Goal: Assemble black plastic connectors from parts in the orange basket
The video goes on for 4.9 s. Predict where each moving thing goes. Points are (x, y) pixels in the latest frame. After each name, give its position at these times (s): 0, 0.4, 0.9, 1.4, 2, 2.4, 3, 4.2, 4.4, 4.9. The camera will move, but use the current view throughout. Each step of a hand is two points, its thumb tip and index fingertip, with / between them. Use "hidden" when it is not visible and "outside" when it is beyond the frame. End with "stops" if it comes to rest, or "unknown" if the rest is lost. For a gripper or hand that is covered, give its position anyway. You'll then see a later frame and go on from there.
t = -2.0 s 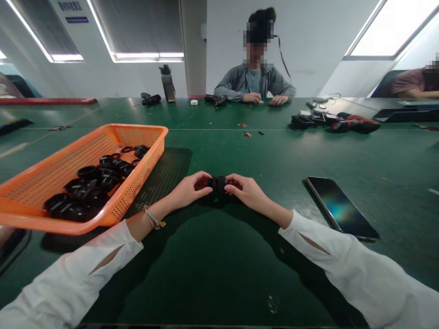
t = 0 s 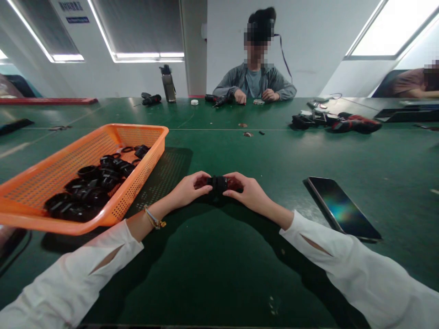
left hand: (212, 189)/(211, 183) (212, 189)/(212, 183) (212, 189)/(211, 183) (213, 190)/(211, 183) (216, 195)/(215, 187) stops
right hand: (222, 194)/(220, 182) (222, 194)/(220, 183) (222, 192)/(221, 184) (223, 190)/(220, 183) (221, 197)/(216, 182) (221, 195)/(215, 183) (221, 191)/(215, 189) (220, 195)/(214, 176) (221, 194)/(215, 181) (221, 192)/(217, 184)

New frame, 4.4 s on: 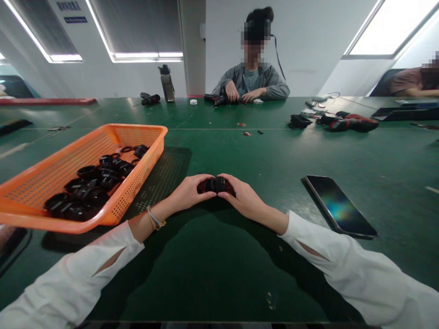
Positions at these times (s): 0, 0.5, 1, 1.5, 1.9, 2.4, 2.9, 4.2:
left hand: (215, 194)/(216, 181) (217, 196)/(216, 181) (216, 195)/(217, 181) (215, 186)/(216, 182) (216, 190)/(217, 183) (218, 191)/(218, 182) (217, 193)/(217, 179) (217, 183)/(216, 181)
right hand: (220, 193)/(214, 180) (220, 191)/(216, 183) (219, 188)/(219, 189) (221, 192)/(215, 176) (220, 193)/(214, 178) (221, 193)/(216, 183) (220, 191)/(216, 179) (220, 189)/(216, 172)

